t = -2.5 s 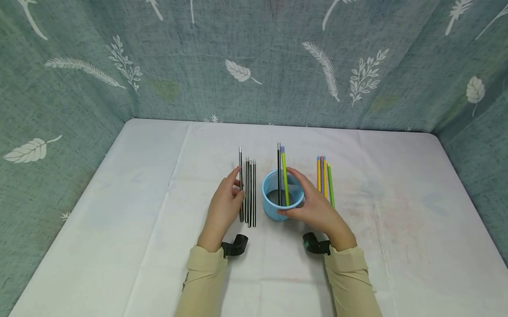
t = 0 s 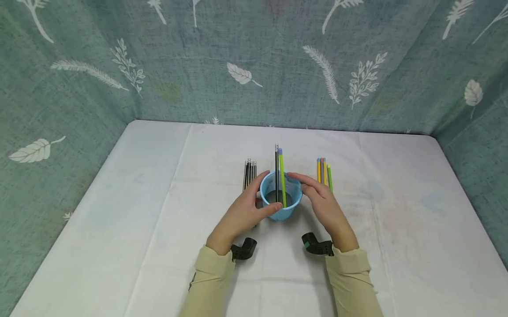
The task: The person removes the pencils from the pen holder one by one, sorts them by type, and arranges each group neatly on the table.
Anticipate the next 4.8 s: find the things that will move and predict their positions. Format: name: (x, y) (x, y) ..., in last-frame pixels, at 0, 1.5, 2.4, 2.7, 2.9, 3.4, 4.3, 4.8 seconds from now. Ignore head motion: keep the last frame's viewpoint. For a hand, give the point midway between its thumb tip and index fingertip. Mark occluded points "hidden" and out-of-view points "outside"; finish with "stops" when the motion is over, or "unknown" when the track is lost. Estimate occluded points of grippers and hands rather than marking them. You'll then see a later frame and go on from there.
lime green pencil with purple eraser: (283, 178) (288, 186) (307, 177) (320, 175) (324, 175) (351, 171) (350, 174) (349, 182)
left hand: (266, 186) (279, 198) (275, 195) stops
right hand: (285, 178) (277, 181) (297, 168) (311, 163) (318, 159) (348, 159) (342, 165) (342, 172)

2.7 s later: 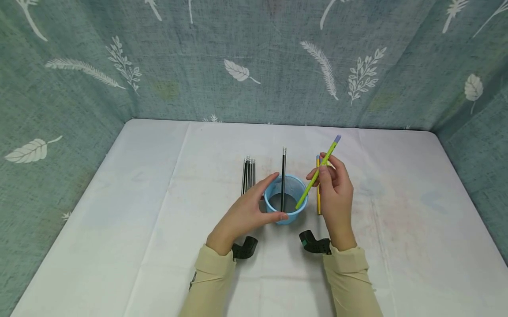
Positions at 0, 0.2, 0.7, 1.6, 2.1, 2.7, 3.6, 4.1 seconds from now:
lime green pencil with purple eraser: (318, 173) (322, 173) (350, 169) (349, 172) (348, 180) (342, 181) (337, 187) (337, 186)
right hand: (309, 160) (316, 157) (347, 156) (341, 162) (341, 169) (333, 177) (330, 183) (326, 176)

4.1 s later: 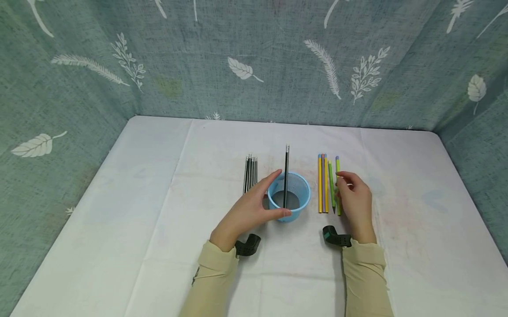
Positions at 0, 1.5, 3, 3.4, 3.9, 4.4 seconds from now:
black pencil with silver end: (286, 177) (284, 178) (269, 178) (260, 173) (245, 169) (237, 170)
left hand: (276, 191) (276, 178) (263, 174) (254, 170) (235, 162) (228, 161)
right hand: (328, 174) (278, 180) (276, 184) (276, 184) (275, 184) (278, 181)

